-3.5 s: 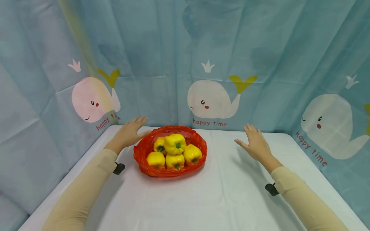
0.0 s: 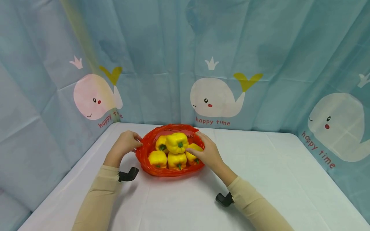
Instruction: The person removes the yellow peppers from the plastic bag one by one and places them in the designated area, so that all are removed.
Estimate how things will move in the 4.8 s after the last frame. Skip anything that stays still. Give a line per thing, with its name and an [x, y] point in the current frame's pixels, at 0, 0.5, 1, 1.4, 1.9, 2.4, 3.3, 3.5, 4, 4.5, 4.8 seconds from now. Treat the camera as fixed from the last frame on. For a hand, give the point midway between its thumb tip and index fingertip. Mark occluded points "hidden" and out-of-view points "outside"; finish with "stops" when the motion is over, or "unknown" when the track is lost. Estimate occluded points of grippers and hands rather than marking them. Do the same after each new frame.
yellow bell pepper: [177, 143] [177, 143] [176, 142] [176, 142] [181, 139] [195, 138] [223, 134] [225, 135] [230, 139] [231, 142] [231, 143]
right hand: [187, 141] [177, 141] [174, 140] [173, 141] [179, 138] [194, 137] [223, 133] [226, 135] [230, 139] [232, 142] [232, 143]

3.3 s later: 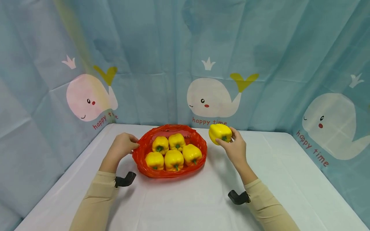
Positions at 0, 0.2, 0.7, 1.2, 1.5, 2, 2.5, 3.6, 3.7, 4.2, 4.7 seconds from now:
yellow bell pepper: [220, 134] [223, 135] [227, 139] [228, 142] [228, 143] [228, 145] [228, 145] [225, 146] stops
right hand: [220, 133] [223, 135] [227, 139] [229, 142] [229, 143] [229, 145] [230, 145] [230, 145] [230, 145] [230, 141] [226, 138]

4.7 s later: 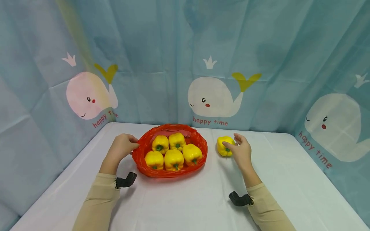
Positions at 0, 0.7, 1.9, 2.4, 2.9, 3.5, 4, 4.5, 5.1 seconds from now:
yellow bell pepper: [193, 154] [193, 154] [193, 154] [193, 154] [192, 153] [191, 153] [190, 153] [193, 150] [204, 143]
right hand: [227, 138] [218, 139] [197, 148] [191, 150] [190, 150] [186, 150] [185, 152] [188, 148] [200, 142]

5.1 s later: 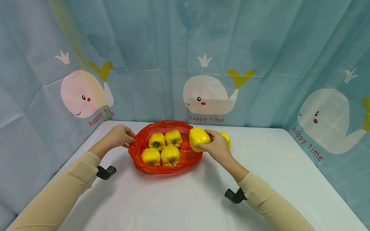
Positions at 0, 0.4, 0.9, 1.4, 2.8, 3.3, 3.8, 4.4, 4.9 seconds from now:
yellow bell pepper: [199, 139] [211, 137] [227, 136] [238, 136] [251, 139] [249, 141] stops
right hand: [196, 138] [208, 136] [224, 135] [237, 135] [251, 136] [248, 138] stops

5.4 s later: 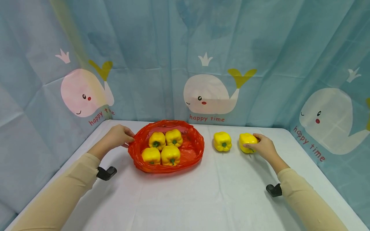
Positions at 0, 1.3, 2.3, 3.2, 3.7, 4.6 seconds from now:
yellow bell pepper: [171, 155] [171, 155] [171, 155] [170, 155] [170, 155] [176, 150]
right hand: [247, 140] [202, 138] [176, 145] [168, 148] [167, 151] [174, 146]

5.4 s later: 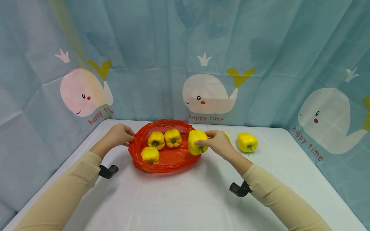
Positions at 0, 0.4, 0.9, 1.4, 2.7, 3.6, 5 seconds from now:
yellow bell pepper: [198, 142] [209, 140] [222, 138] [234, 137] [263, 132] [273, 137] hidden
right hand: [197, 138] [209, 136] [222, 134] [234, 133] [266, 128] [276, 132] unknown

